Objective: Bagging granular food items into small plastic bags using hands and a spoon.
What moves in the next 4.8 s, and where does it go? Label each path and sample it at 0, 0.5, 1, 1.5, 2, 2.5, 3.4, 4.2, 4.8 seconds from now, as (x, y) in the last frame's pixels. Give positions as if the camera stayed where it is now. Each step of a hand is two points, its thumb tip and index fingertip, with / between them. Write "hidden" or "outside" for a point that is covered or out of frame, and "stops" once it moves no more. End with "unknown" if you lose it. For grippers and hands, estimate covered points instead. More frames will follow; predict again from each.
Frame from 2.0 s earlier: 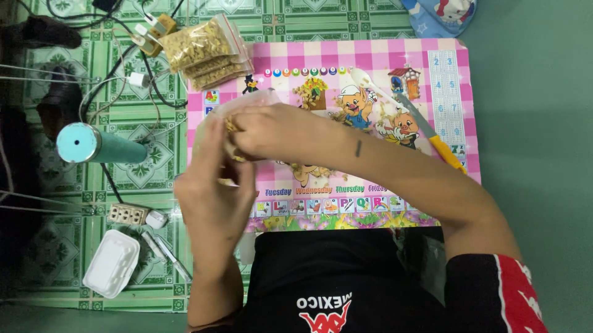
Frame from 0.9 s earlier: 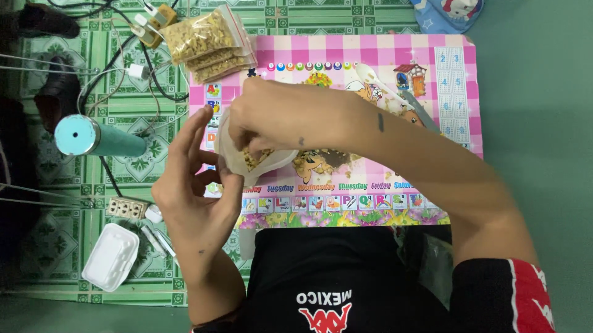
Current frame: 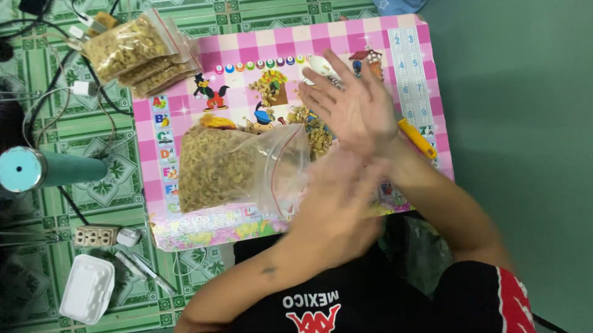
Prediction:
large clear zip bag of granules: (239, 168) (239, 168) (239, 168) (244, 160) (246, 162) (250, 160) (276, 165) stops
white plastic spoon: (324, 69) (324, 69) (324, 69) (324, 69) (324, 69) (324, 69) hidden (371, 34) hidden
knife with yellow handle: (410, 131) (410, 131) (410, 131) (410, 131) (418, 116) (443, 112) (432, 129) (385, 133) (362, 107)
left hand: (371, 210)/(377, 163) (410, 182)/(393, 129) (312, 198)/(305, 169) (227, 191)/(225, 154) (212, 184)/(216, 148) (231, 183)/(237, 152) (346, 88)/(347, 87) (354, 35)/(355, 36) unknown
right hand: (364, 64)/(325, 53) (432, 116)/(388, 97) (389, 163)/(395, 129) (424, 130)/(423, 114) (434, 141)/(429, 121) (453, 138)/(452, 125) (433, 163)/(434, 142) (388, 150)/(392, 126) (375, 123)/(366, 107)

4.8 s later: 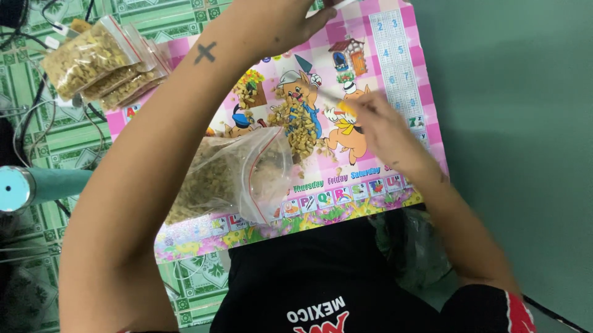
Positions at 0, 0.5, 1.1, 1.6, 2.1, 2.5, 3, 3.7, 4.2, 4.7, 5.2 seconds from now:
large clear zip bag of granules: (228, 176) (228, 176) (228, 176) (228, 176) (228, 176) (211, 162) (164, 189) (193, 192) (183, 189) (13, 157) (165, 166)
white plastic spoon: hidden hidden (361, 9) (389, 26) (405, 91) (356, 145) (322, 121) (328, 122) (263, 167) (337, 118) (275, 51)
knife with yellow handle: (339, 102) (323, 91) (356, 87) (381, 63) (371, 63) stops
right hand: (357, 117)/(345, 100) (358, 101)/(338, 87) (383, 92)/(372, 82) (382, 74)/(395, 35) (411, 83)/(402, 89) (370, 120)/(364, 127) (341, 99)/(335, 106) (363, 106)/(357, 110) (308, 169)/(295, 161) (376, 119)/(368, 113) (298, 52)/(293, 44)

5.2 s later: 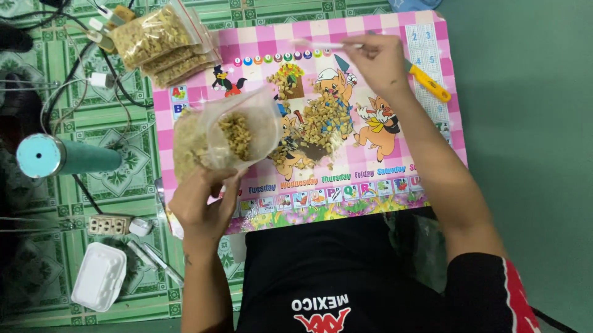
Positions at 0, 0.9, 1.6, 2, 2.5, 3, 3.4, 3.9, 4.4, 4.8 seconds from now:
large clear zip bag of granules: (227, 134) (216, 129) (242, 139) (242, 139) (242, 139) (242, 139) (242, 139) (241, 138) (227, 135) (216, 130)
white plastic spoon: (326, 45) (322, 91) (337, 91) (337, 91) (337, 91) (337, 91) (337, 91) (348, 79) (317, 36) (308, 63)
left hand: (237, 172)/(230, 177) (222, 158)/(193, 149) (401, 202)/(414, 157) (393, 156)/(406, 116) (426, 193)/(421, 126) (439, 231)/(471, 177) (385, 239)/(357, 230) (264, 171)/(212, 138) (241, 158)/(186, 120) (231, 163)/(164, 112)
right hand: (348, 49)/(344, 41) (346, 88)/(341, 83) (428, 103)/(368, 96) (465, 167)/(451, 112) (540, 138)/(514, 87) (516, 130)/(474, 87) (377, 88)/(367, 77) (365, 77)/(360, 76) (342, 43)/(325, 40) (338, 65)/(325, 62)

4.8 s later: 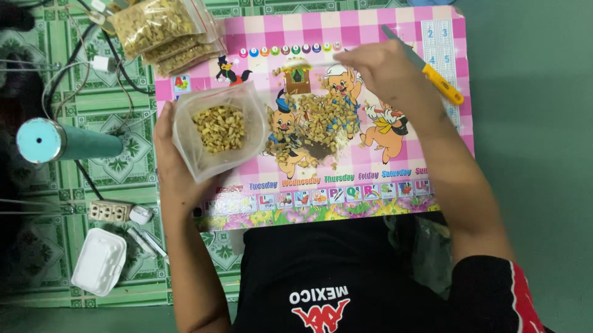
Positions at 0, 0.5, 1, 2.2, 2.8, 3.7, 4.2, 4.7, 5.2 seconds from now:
large clear zip bag of granules: (219, 130) (220, 131) (214, 131) (219, 134) (222, 133) (223, 136) (225, 135) (226, 135) (230, 138)
white plastic spoon: (317, 64) (321, 84) (293, 98) (297, 112) (293, 138) (308, 150) (323, 167) (330, 171) (357, 174)
left hand: (234, 163)/(166, 109) (229, 156)/(171, 107) (228, 160)/(163, 108) (230, 158)/(172, 109) (231, 157)/(175, 108) (231, 157)/(178, 112) (229, 156)/(177, 112) (227, 155)/(182, 113) (228, 157)/(184, 116)
right hand: (348, 64)/(334, 61) (359, 74)/(340, 75) (321, 85)/(309, 92) (332, 95)/(316, 104) (320, 118)/(306, 129) (332, 130)/(324, 136) (359, 154)/(343, 157) (363, 163)/(348, 165) (389, 158)/(378, 163)

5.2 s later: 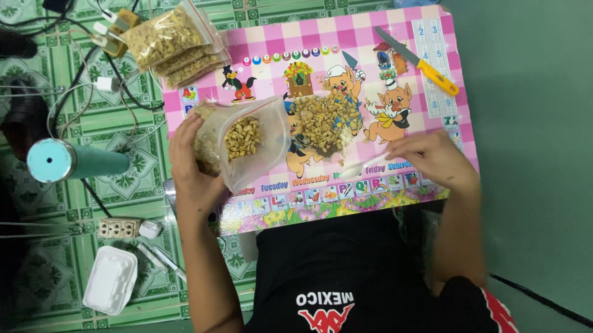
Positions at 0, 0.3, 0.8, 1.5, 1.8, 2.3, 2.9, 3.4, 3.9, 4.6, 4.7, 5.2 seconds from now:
large clear zip bag of granules: (241, 141) (241, 142) (241, 142) (246, 141) (246, 142) (231, 122) (246, 136) stops
white plastic spoon: (369, 163) (360, 122) (408, 109) (354, 104) (324, 125) (365, 152) (355, 144) (357, 139) (346, 145) (354, 145) (353, 146) (368, 147)
knife with yellow handle: (418, 62) (418, 62) (418, 62) (418, 62) (418, 62) (418, 62) (418, 62) (418, 62) (421, 63) (465, 104) (446, 118) (373, 164)
left hand: (243, 158)/(200, 119) (243, 160)/(201, 121) (242, 159)/(203, 124) (281, 166)/(249, 126) (288, 163)/(254, 127) (226, 151)/(221, 127) (294, 175)/(283, 153) (344, 190)/(345, 185) (444, 90)/(447, 92) (485, 129)/(502, 130) (451, 139)/(472, 143) (345, 198)/(342, 195)
right hand: (395, 148)/(385, 154) (394, 116)/(384, 117) (433, 115)/(425, 109) (375, 95)/(368, 98) (349, 121)/(339, 120) (396, 154)/(385, 144) (377, 143)/(369, 142) (381, 138)/(373, 134) (384, 156)/(387, 165) (385, 149)/(381, 155) (385, 148)/(380, 151) (393, 146)/(386, 144)

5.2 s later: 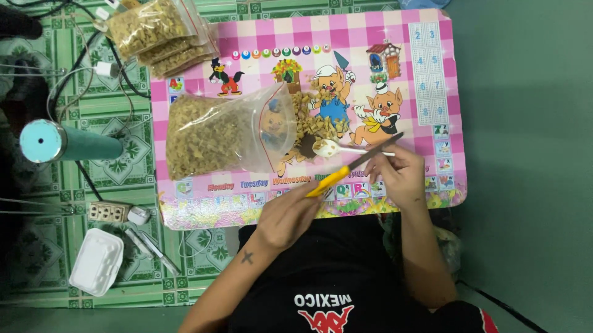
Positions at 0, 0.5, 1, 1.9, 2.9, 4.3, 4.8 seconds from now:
white plastic spoon: (350, 150) (354, 146) (377, 98) (337, 119) (361, 119) (356, 122) (353, 135)
knife with yellow handle: (348, 168) (302, 168) (250, 170) (288, 155) (270, 174) (279, 165) (272, 171)
left hand: (318, 201)/(315, 198) (278, 193)/(280, 177) (249, 183)/(245, 170) (285, 184)/(282, 167) (272, 185)/(267, 170) (279, 190)/(273, 172) (275, 188)/(268, 171)
right hand: (376, 151)/(368, 148) (382, 145)/(373, 141) (398, 109)/(390, 104) (355, 126)/(347, 117) (385, 140)/(376, 132) (384, 136)/(377, 130) (380, 150)/(372, 144)

